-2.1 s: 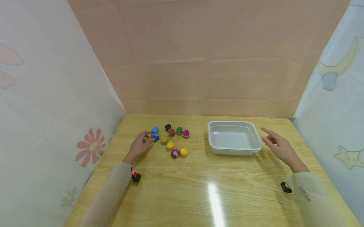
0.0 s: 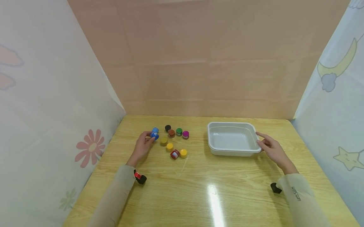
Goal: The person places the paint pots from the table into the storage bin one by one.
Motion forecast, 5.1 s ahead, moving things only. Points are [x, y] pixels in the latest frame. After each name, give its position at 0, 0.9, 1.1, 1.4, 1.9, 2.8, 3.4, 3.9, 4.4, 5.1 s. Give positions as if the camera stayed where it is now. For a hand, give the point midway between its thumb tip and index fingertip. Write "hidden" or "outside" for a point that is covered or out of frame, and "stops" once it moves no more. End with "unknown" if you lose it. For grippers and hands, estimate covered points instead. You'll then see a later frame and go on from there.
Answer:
dark blue paint pot: [155, 136] [161, 134] [163, 134] [167, 133] [174, 130] [202, 127] [220, 128] [226, 129] [229, 131] [228, 135]
white plastic storage bin: [233, 139] [233, 139] [233, 139] [232, 139] [229, 139] [223, 139] [220, 138] stops
left hand: [154, 136] [162, 135] [165, 134] [169, 134] [177, 131] [206, 128] [225, 128] [232, 129] [235, 132] [233, 135]
right hand: [262, 138] [263, 138] [262, 137] [261, 137] [257, 137] [250, 137] [247, 135] stops

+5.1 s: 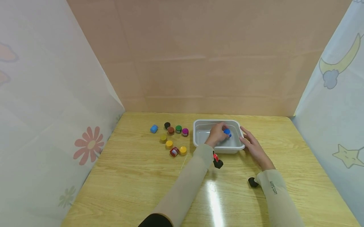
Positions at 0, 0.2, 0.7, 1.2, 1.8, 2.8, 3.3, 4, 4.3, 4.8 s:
left hand: [233, 133] [233, 134] [233, 133] [233, 131] [213, 122] [162, 136] [165, 140] stops

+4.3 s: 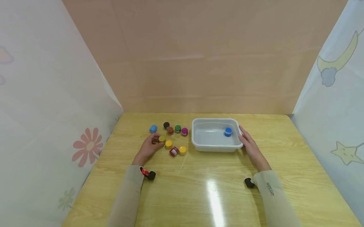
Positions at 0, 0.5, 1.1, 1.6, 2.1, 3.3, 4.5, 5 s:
ochre yellow paint pot: [162, 139] [162, 139] [162, 139] [162, 138] [158, 135] [178, 129] [207, 124] [215, 125]
left hand: [164, 141] [164, 141] [164, 140] [164, 140] [161, 136] [182, 128] [212, 123] [220, 125]

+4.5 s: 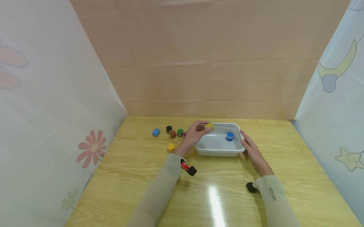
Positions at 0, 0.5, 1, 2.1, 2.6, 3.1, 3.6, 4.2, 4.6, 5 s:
ochre yellow paint pot: [209, 127] [217, 129] [227, 131] [231, 135] [230, 137] [229, 138] [230, 139] stops
left hand: [214, 126] [222, 128] [231, 131] [238, 137] [236, 140] [235, 141] [236, 141] [236, 140] [236, 136] [233, 131]

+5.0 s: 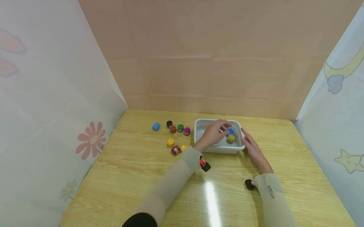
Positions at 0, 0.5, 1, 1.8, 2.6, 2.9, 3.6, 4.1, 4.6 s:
red paint pot: [176, 150] hidden hidden [176, 150] [176, 149] [181, 148] [196, 140] [207, 138] [215, 137]
left hand: [234, 129] [209, 132] [185, 144] [181, 151] [182, 151] [186, 149] [200, 143] [212, 140] [222, 138]

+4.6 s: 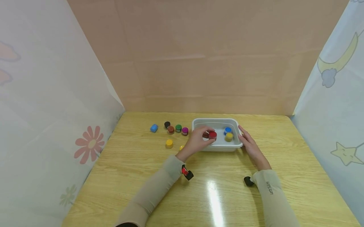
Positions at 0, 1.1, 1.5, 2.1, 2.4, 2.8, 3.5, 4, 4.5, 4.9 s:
red paint pot: [213, 136] [228, 137] [230, 138] [232, 140] stops
left hand: [219, 137] [235, 139] [237, 141] [237, 143] [237, 143] [237, 143] [238, 144] [238, 143] [238, 142] [234, 136]

